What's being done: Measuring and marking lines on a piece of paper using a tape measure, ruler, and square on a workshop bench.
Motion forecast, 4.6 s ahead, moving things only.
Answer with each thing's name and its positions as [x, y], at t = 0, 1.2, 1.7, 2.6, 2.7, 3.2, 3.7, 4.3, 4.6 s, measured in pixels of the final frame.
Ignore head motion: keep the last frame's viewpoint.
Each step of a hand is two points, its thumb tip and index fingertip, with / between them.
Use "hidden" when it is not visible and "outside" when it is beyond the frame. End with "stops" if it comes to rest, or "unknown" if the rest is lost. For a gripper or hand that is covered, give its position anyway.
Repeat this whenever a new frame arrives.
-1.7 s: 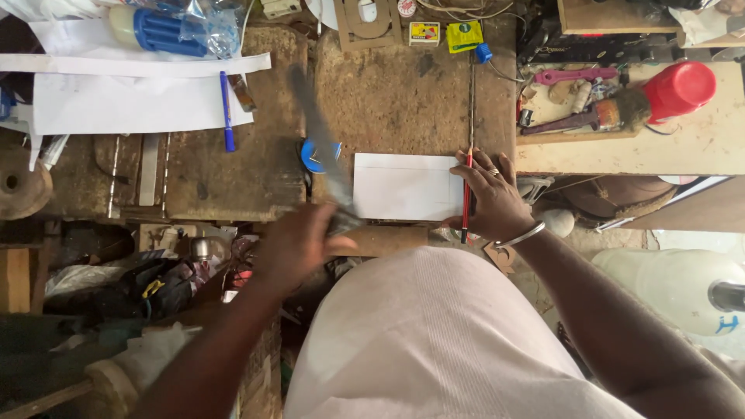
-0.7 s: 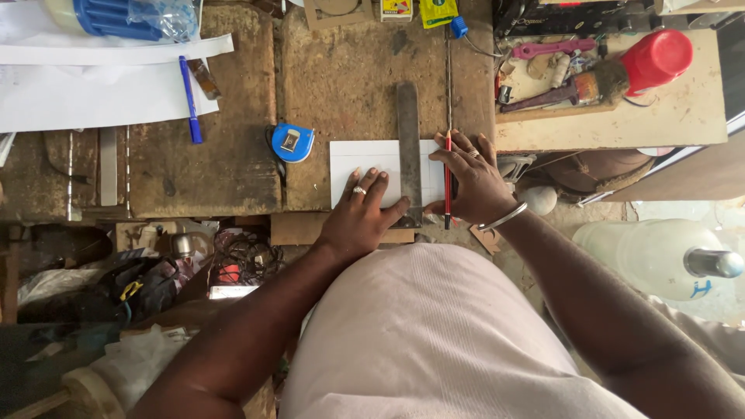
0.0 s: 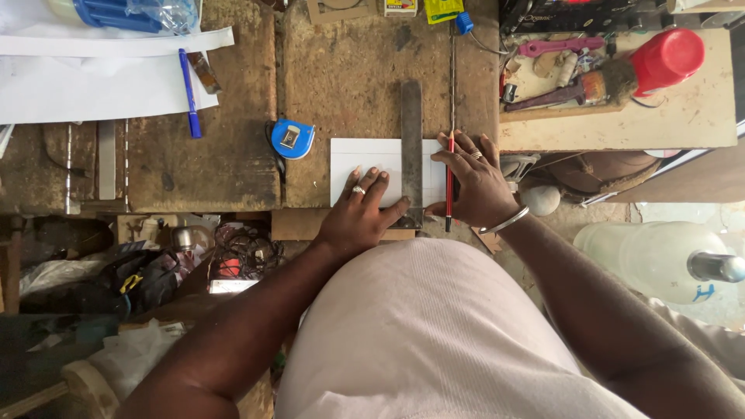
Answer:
metal try square: [412, 166] [411, 170] [410, 168] [411, 165] [413, 167] [416, 166] [234, 136] [181, 131] [181, 131]
red pencil: [449, 180] [449, 181] [478, 209] [471, 201] [471, 201] [479, 165] [449, 179] [455, 178] [452, 170]
left hand: [393, 218]/[404, 198] [391, 219]/[403, 199] [391, 218]/[402, 198] [389, 219]/[404, 196] [390, 217]/[404, 197] [389, 220]/[406, 194] [281, 198]/[257, 160] [291, 168]/[267, 128] [314, 156]/[303, 117]
right hand: [428, 215]/[437, 156] [426, 218]/[435, 154] [447, 201]/[439, 194] [439, 191]/[438, 188] [440, 197]/[438, 190] [471, 161]/[460, 139] [430, 213]/[435, 147] [428, 207]/[444, 142] [431, 201]/[440, 139]

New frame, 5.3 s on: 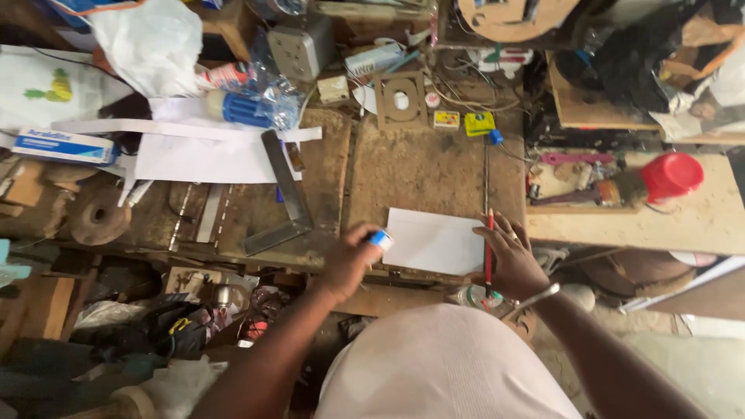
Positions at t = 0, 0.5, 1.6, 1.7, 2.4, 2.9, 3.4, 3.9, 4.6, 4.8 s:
red pencil: [489, 255] [469, 275] [485, 226] [484, 226] [486, 226] [488, 228] [492, 225] [487, 231] [462, 247] [460, 247]
blue tape measure: [378, 241] [423, 277] [352, 218] stops
left hand: [378, 242]/[383, 238] [447, 303]/[426, 267] [372, 219]/[352, 212] stops
right hand: [467, 279]/[476, 230] [438, 282]/[442, 272] [468, 226]/[472, 218] [468, 225]/[472, 218] [467, 222]/[472, 217] [469, 225]/[473, 219] [472, 222]/[477, 217] [472, 217]/[461, 214] [440, 240]/[442, 237] [438, 240]/[440, 237]

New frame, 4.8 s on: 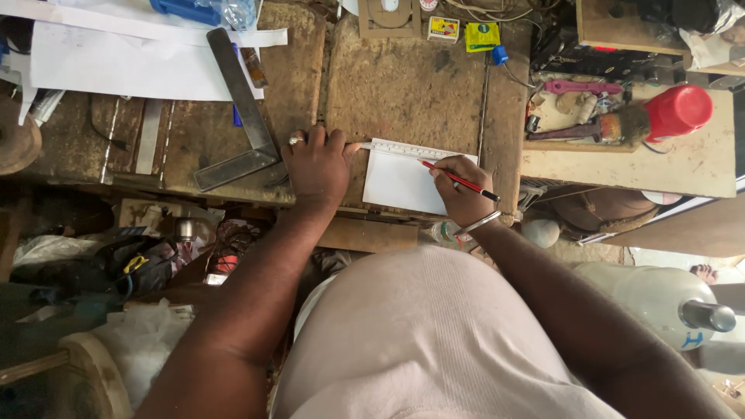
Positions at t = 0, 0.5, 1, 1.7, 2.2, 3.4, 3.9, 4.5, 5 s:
red pencil: [460, 180] [459, 183] [459, 182] [458, 182] [458, 182] [514, 166] stops
right hand: [435, 172]/[438, 169] [434, 172]/[438, 169] [435, 172]/[438, 169] [435, 172]/[436, 171] [437, 172]/[437, 170] [501, 153]/[493, 151] stops

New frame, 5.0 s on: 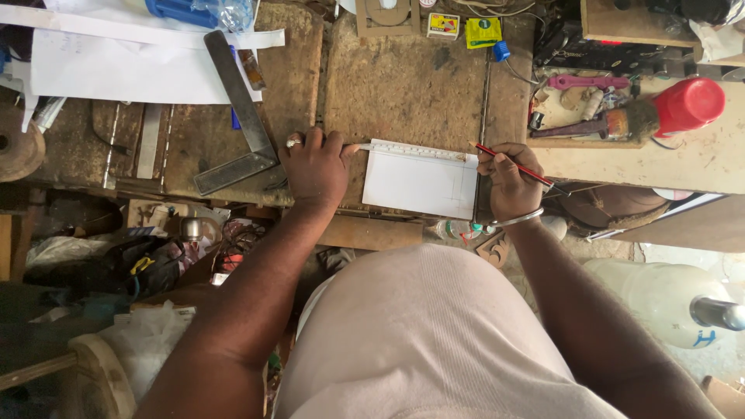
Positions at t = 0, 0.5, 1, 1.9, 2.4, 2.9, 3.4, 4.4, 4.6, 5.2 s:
small white paper sheet: [420, 179] [420, 179] [420, 179] [420, 179] [420, 179] [420, 185] [423, 184] [403, 161] [403, 162] [417, 168]
red pencil: [514, 165] [513, 165] [512, 165] [483, 175] [440, 195] [475, 190] [477, 194] [453, 204] stops
blue tape measure: [334, 148] [334, 147] [333, 147] [333, 155] [317, 151] [301, 147] [285, 143] stops
left hand: [355, 148]/[337, 144] [354, 147]/[335, 145] [353, 147]/[335, 143] [356, 152]/[337, 149] [417, 189]/[386, 166] [331, 145]/[300, 122] [390, 221]/[382, 179] [411, 231]/[390, 164] [409, 235]/[391, 165] [405, 229]/[403, 158]
right hand: [502, 155]/[494, 151] [501, 154]/[493, 152] [502, 155]/[493, 152] [471, 168]/[470, 155] [427, 190]/[424, 178] [454, 208]/[465, 162] [452, 217]/[462, 166] [434, 223]/[437, 194] stops

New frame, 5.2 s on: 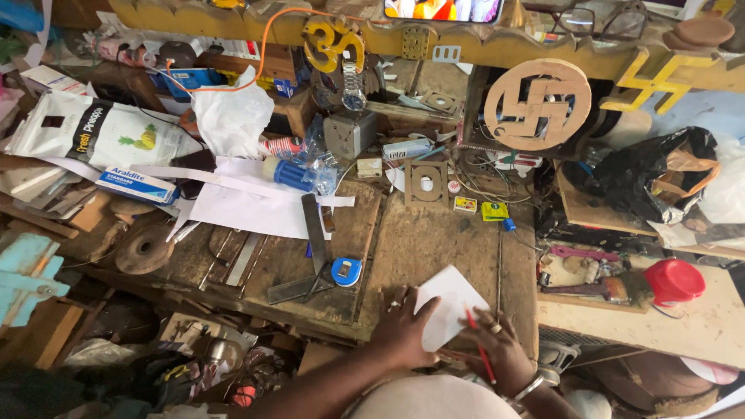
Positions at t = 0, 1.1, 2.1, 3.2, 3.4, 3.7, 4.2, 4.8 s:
metal try square: [317, 244] [313, 245] [420, 306] [444, 303] stops
small white paper sheet: [445, 307] [442, 319] stops
red pencil: [481, 346] [487, 324] [487, 330] [486, 333] [485, 333] [500, 356] [490, 362] [498, 365]
left hand: [433, 362]/[433, 296] [316, 297]/[302, 284] [391, 360]/[405, 343] [419, 357]/[432, 344] [419, 359]/[432, 344] [416, 359]/[431, 345] stops
right hand: [464, 361]/[462, 334] [467, 361]/[476, 301] [465, 365]/[480, 309] [467, 368]/[475, 315] [465, 367]/[475, 312] [476, 351]/[469, 329] [468, 357]/[464, 349] [472, 363]/[465, 354]

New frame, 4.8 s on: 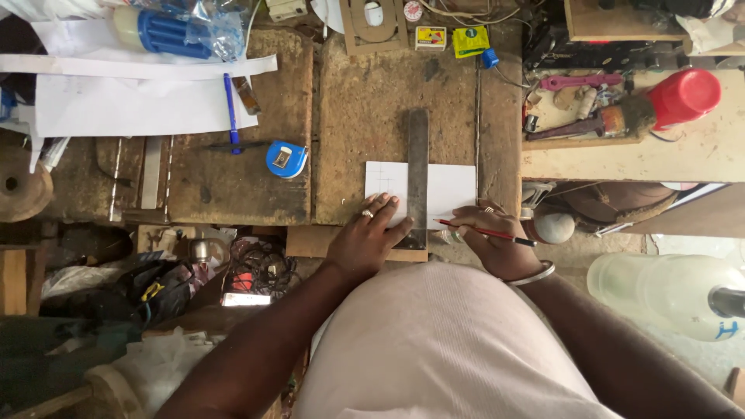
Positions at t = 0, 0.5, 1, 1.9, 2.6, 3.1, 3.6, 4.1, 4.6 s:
metal try square: [418, 190] [417, 192] [417, 192] [219, 159] [204, 149] stops
small white paper sheet: [420, 196] [420, 196] [420, 196] [422, 208] [421, 212] [417, 190] stops
red pencil: [487, 232] [475, 234] [497, 214] [470, 206] [471, 208] [467, 191] [471, 192] [468, 186] [456, 207]
blue tape measure: [285, 159] [285, 159] [285, 159] [285, 159] [285, 159] [297, 175] [301, 184] [302, 187] [335, 202]
left hand: [391, 238]/[409, 219] [388, 237]/[408, 219] [389, 242]/[406, 218] [255, 209]/[227, 182] [374, 224]/[362, 204] [323, 186]/[295, 156] [318, 187]/[304, 167] [322, 187]/[305, 171] [361, 213]/[334, 174]
right hand: [457, 235]/[450, 226] [449, 232]/[441, 226] [487, 220]/[470, 201] [451, 247]/[458, 179] [446, 257]/[460, 178] [444, 232]/[452, 163] [450, 215]/[459, 171] [448, 205]/[457, 164] [433, 199]/[432, 184]

